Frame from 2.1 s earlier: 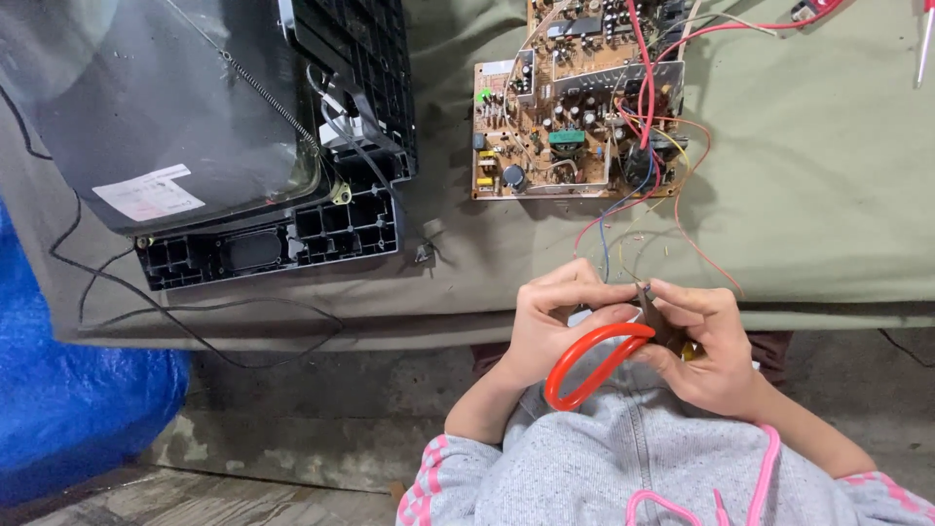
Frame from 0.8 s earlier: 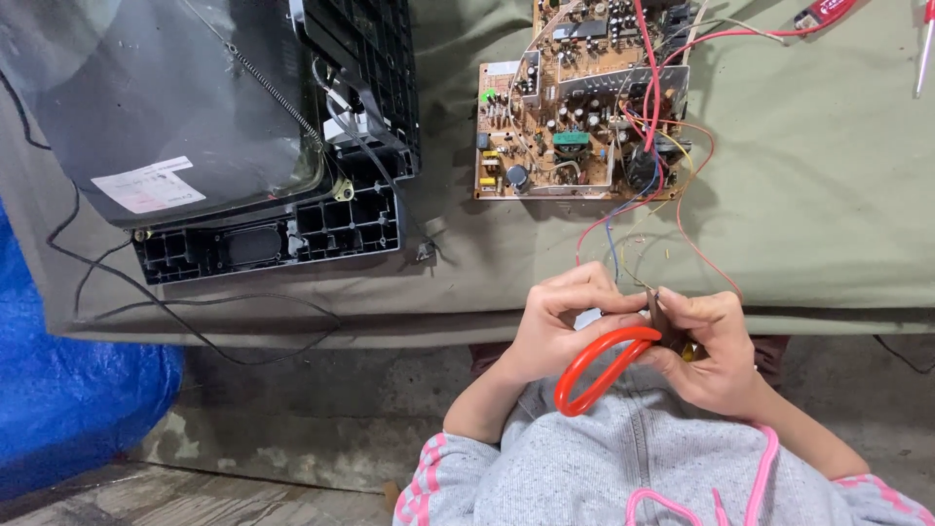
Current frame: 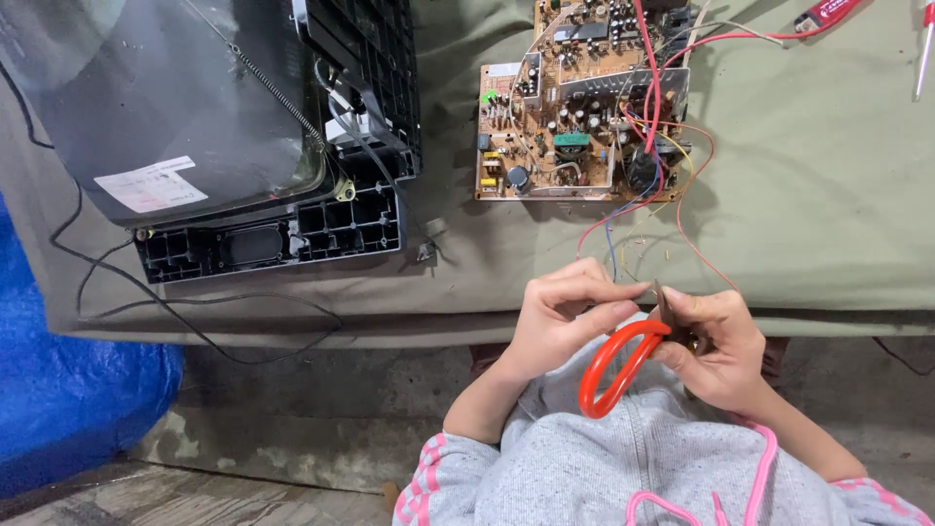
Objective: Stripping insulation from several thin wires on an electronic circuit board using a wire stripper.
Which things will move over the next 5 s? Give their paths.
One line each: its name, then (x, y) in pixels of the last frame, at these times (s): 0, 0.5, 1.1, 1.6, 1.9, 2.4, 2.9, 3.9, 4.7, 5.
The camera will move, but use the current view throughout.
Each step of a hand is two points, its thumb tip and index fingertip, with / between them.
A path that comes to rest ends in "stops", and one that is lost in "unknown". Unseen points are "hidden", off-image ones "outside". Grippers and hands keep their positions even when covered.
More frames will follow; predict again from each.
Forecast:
scissors with red and yellow handles: (654, 336) (649, 340) (651, 342) (649, 344) (646, 346) (641, 348) (643, 348) (651, 344) (645, 344) (679, 345)
left hand: (632, 308)/(635, 286) (640, 315)/(641, 286) (644, 324)/(644, 302) (644, 328)/(643, 314) (646, 330)/(642, 317) (641, 329)/(633, 317) (639, 328)/(631, 316) (633, 319)/(624, 307) (632, 317)/(627, 297) (629, 303)/(632, 291)
right hand: (660, 348)/(674, 285) (651, 353)/(667, 282) (652, 357)/(666, 290) (651, 358)/(663, 293) (644, 361)/(660, 299) (636, 362)/(651, 305) (633, 362)/(651, 307) (650, 360)/(655, 297) (642, 360)/(645, 291) (687, 350)/(666, 291)

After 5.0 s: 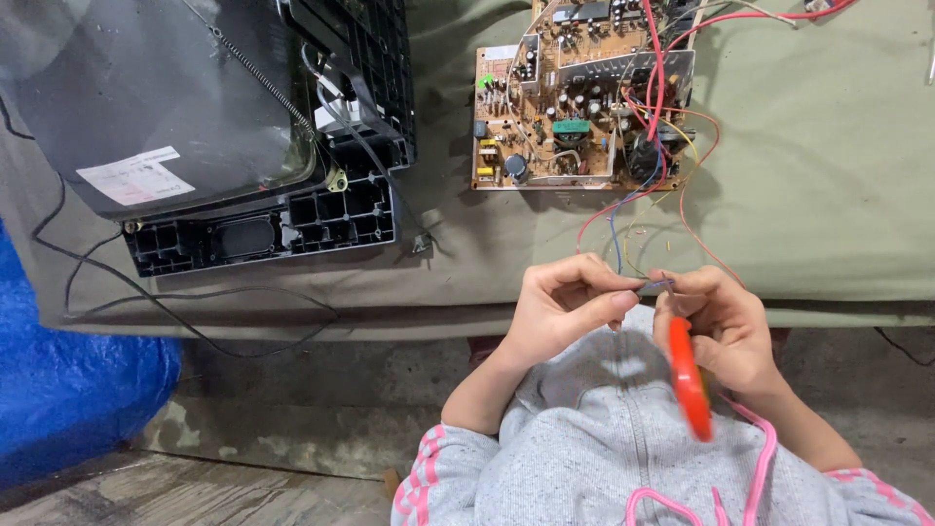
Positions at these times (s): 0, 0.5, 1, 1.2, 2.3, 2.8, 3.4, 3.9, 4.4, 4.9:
scissors with red and yellow handles: (681, 343) (714, 326) (708, 337) (700, 337) (635, 330) (632, 337) (632, 339) (638, 337) (634, 343) (630, 341)
left hand: (630, 300)/(633, 288) (623, 295)/(625, 296) (630, 304)/(627, 299) (626, 296)/(623, 291) (634, 306)/(627, 286) (630, 318)/(613, 312) (638, 327)/(629, 313) (641, 324)/(621, 316) (633, 320)/(627, 303) (628, 325)/(612, 317)
right hand: (689, 348)/(668, 286) (726, 328)/(668, 286) (717, 317)/(663, 297) (677, 326)/(644, 278) (626, 343)/(636, 287) (624, 348)/(631, 297) (627, 353)/(631, 290) (627, 352)/(632, 291) (623, 356)/(625, 284) (614, 355)/(621, 299)

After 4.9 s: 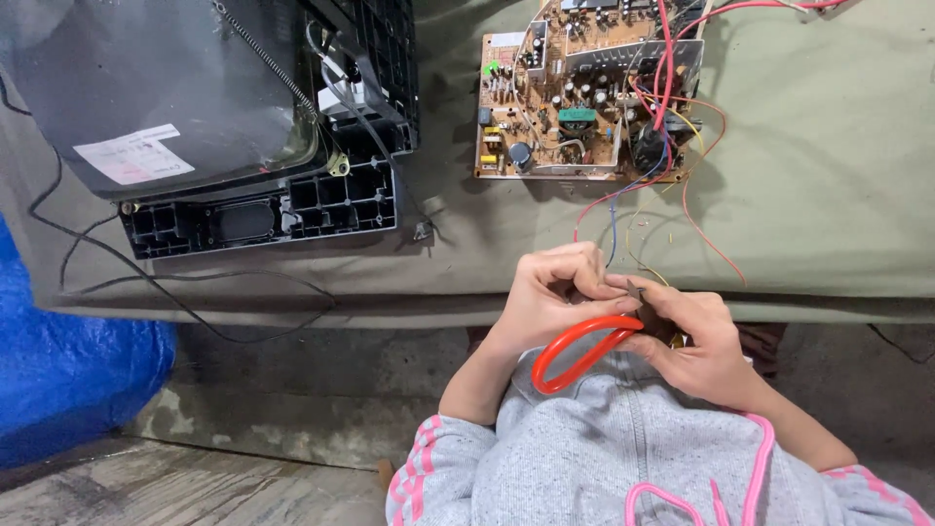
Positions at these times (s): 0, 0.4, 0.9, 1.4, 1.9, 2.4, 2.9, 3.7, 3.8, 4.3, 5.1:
scissors with red and yellow handles: (633, 329) (631, 330) (635, 329) (653, 355) (638, 340) (632, 336) (637, 337) (635, 337) (635, 339) (638, 337) (634, 331)
right hand: (616, 342)/(624, 286) (621, 346)/(628, 294) (620, 341)/(631, 286) (649, 366)/(644, 271) (629, 360)/(626, 278) (630, 350)/(633, 288) (630, 351)/(631, 281) (626, 351)/(628, 288) stops

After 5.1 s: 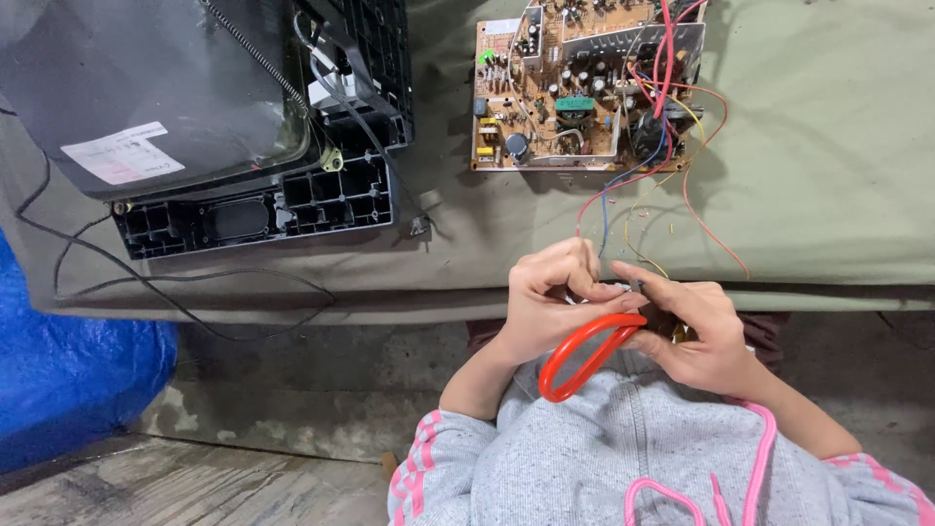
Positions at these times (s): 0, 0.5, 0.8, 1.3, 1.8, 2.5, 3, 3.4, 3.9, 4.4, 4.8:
scissors with red and yellow handles: (636, 326) (646, 320) (675, 354) (715, 344) (709, 358) (645, 338) (644, 338) (635, 340) stops
thin blue wire: (605, 225) (607, 224) (607, 225) (602, 240) (606, 240) (616, 242) (617, 245) (616, 248) (617, 246) (616, 244) (609, 244)
left hand: (636, 300)/(615, 298) (630, 296)/(610, 283) (622, 293)/(605, 278) (616, 296)/(613, 289) (621, 298)/(620, 292) (621, 294)/(619, 304) (627, 307)/(629, 313) (635, 326)/(627, 317) (634, 330)/(622, 319) (636, 324)/(617, 318) (634, 314)/(626, 301)
right hand: (626, 341)/(629, 281) (639, 335)/(636, 269) (685, 360)/(636, 267) (735, 354)/(640, 292) (709, 360)/(649, 286) (639, 354)/(642, 271) (628, 349)/(637, 290) (626, 353)/(628, 285) (625, 352)/(628, 293) (624, 350)/(626, 289) (631, 348)/(628, 274)

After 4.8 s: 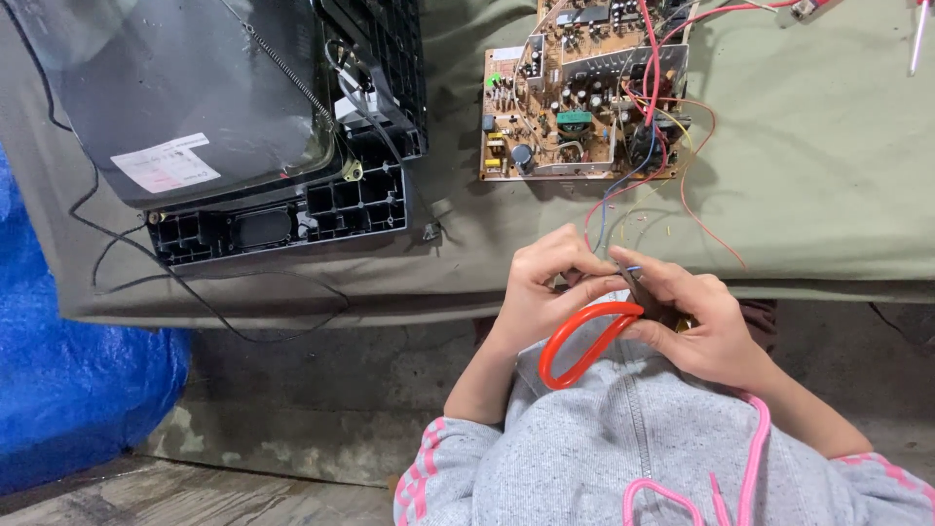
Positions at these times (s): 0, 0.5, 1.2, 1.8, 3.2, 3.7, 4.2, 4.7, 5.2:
scissors with red and yellow handles: (633, 314) (631, 316) (630, 313) (631, 309) (643, 320) (629, 311) (643, 312) (658, 323) (682, 334)
left hand: (628, 283)/(620, 271) (626, 291)/(619, 279) (628, 290)/(615, 283) (628, 283)/(618, 275) (620, 283)/(617, 261) (626, 291)/(619, 270) (628, 280)/(609, 282) (621, 275)/(618, 272) (606, 278)/(605, 271)
right hand: (629, 326)/(624, 256) (623, 326)/(617, 262) (620, 322)/(617, 265) (621, 320)/(617, 250) (638, 340)/(635, 244) (616, 323)/(620, 259) (628, 323)/(629, 261) (654, 337)/(638, 253) (663, 311)/(631, 257)

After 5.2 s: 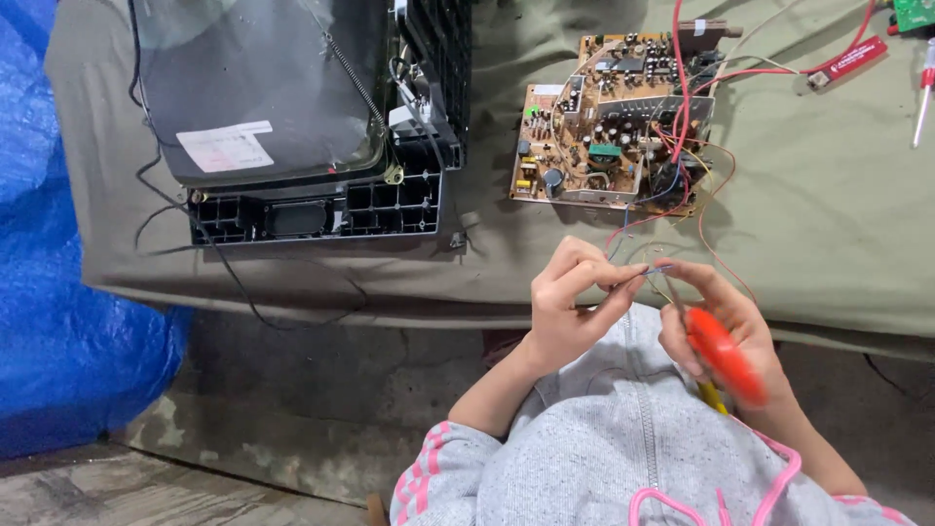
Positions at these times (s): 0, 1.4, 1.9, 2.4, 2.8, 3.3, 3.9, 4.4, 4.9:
scissors with red and yellow handles: (701, 336) (697, 340) (681, 347) (672, 334) (728, 299) (712, 293) (732, 283) (725, 284) (716, 281)
thin blue wire: (625, 226) (656, 234) (668, 241) (666, 236) (636, 244) (641, 242) (654, 232) (656, 237) (658, 223)
left hand: (637, 277)/(639, 268) (646, 291)/(632, 282) (619, 277)/(620, 285) (608, 264)/(614, 276) (611, 251)/(611, 264) (617, 252)/(619, 265) (652, 296)/(655, 263) (654, 299)/(644, 285) (653, 275)/(660, 281)
right hand: (686, 313)/(658, 265) (675, 332)/(646, 276) (687, 349)/(638, 285) (677, 333)/(628, 276) (649, 309)/(684, 218) (644, 288)/(668, 216) (673, 297)/(679, 224) (671, 294)/(671, 232) (665, 282)/(657, 220)

